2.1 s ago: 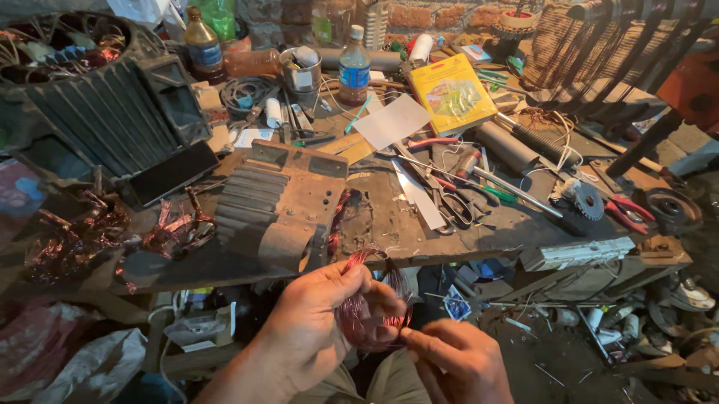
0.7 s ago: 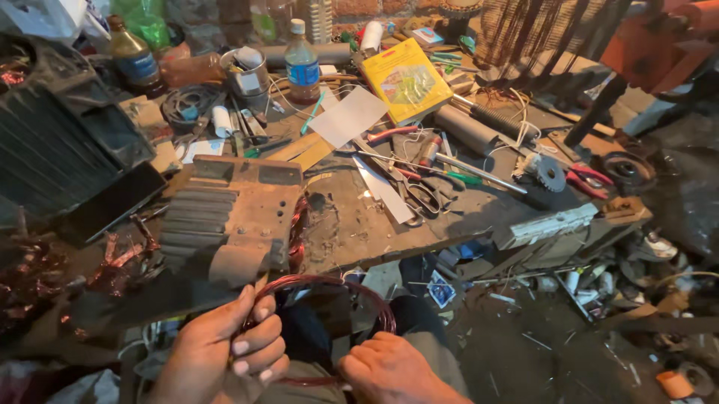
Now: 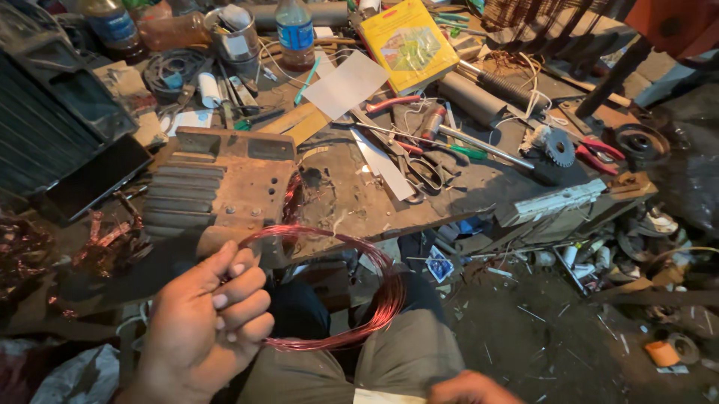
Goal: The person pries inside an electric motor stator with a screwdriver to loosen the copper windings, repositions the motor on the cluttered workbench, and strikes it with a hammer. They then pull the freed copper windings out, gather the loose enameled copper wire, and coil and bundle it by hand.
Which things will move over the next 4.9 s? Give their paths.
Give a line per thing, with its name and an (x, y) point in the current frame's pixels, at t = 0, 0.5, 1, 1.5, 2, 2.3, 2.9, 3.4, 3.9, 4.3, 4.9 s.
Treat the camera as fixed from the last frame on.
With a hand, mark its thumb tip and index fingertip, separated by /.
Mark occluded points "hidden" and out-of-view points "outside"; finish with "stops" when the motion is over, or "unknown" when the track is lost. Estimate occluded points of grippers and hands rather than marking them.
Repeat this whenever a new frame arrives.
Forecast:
coil of enameled copper wire: (321, 288) (328, 296) (340, 322) (339, 333) (335, 313) (321, 286) (318, 256) (313, 243) (322, 221) (328, 214) (317, 220)
small rusty finned motor stator: (222, 200) (222, 200) (222, 200) (222, 200) (222, 200) (222, 200) (222, 200) (222, 200) (222, 200) (219, 195) (205, 202)
left hand: (227, 245)/(229, 272) (246, 247)/(251, 276) (275, 278)/(274, 314) (291, 304)/(284, 337) (280, 266)/(277, 303) (278, 239)/(283, 274) (323, 264)/(313, 204) (278, 245)/(281, 206) (309, 239)/(244, 178) (263, 249)/(219, 204) (183, 181)/(150, 132)

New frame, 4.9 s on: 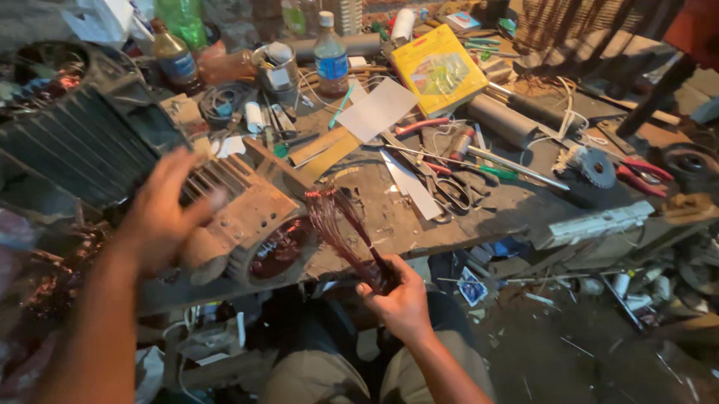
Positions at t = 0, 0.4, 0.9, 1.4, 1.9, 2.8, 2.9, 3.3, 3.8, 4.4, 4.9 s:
coil of enameled copper wire: (348, 238) (339, 246) (341, 236) (251, 148) (301, 195) (144, 235) (186, 208) (353, 218) (366, 228) (345, 262) (344, 249)
small rusty finned motor stator: (247, 219) (246, 221) (247, 212) (231, 238) (273, 231) (259, 209) (250, 213) (267, 213) (259, 213) stops
left hand: (229, 200)/(204, 157) (257, 173)/(218, 151) (254, 136)/(228, 144) (198, 182)/(195, 209) (281, 174)/(275, 189) (190, 190)/(184, 174) (216, 186)/(210, 173) (250, 181)/(238, 157) (282, 192)/(275, 146) (287, 314)/(316, 235) (273, 243)/(322, 243)
right hand: (359, 287)/(366, 266) (354, 294)/(360, 274) (350, 286)/(359, 265) (261, 211)/(278, 192) (287, 229)/(311, 213) (239, 249)/(247, 202) (267, 233)/(274, 190) (374, 262)/(382, 227) (377, 263)/(394, 239) (379, 270)/(395, 238) (370, 278)/(386, 249)

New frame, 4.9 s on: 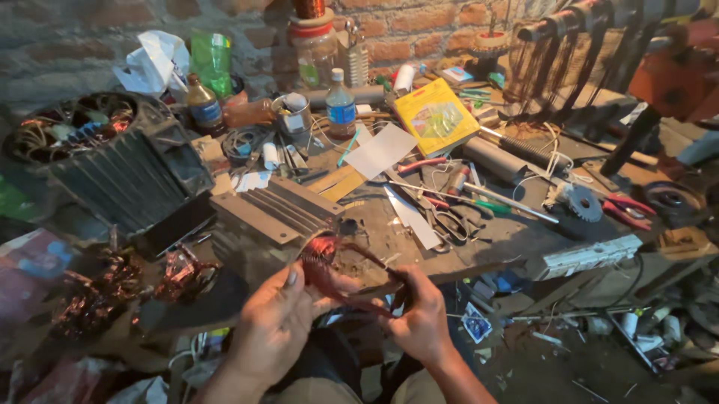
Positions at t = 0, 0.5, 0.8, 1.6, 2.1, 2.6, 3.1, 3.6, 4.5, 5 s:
coil of enameled copper wire: (351, 275) (339, 305) (348, 320) (367, 340) (359, 348) (358, 349) (357, 350) (352, 355) (334, 303) (329, 329)
left hand: (288, 266)/(332, 268) (296, 282)/(326, 309) (318, 298)/(339, 321) (360, 341)/(364, 355) (347, 336)/(356, 355) (355, 336)/(358, 352) (353, 334)/(359, 350) (348, 337)/(353, 359) (254, 256)/(274, 278) (269, 280)/(295, 305)
right hand: (374, 305)/(389, 278) (372, 321)/(375, 263) (353, 293)/(342, 282) (377, 295)/(379, 306) (390, 301)/(387, 280) (378, 312)/(383, 295) (371, 322)/(384, 320) (379, 322)/(367, 298) (361, 362)/(367, 352) (366, 354)/(369, 324)

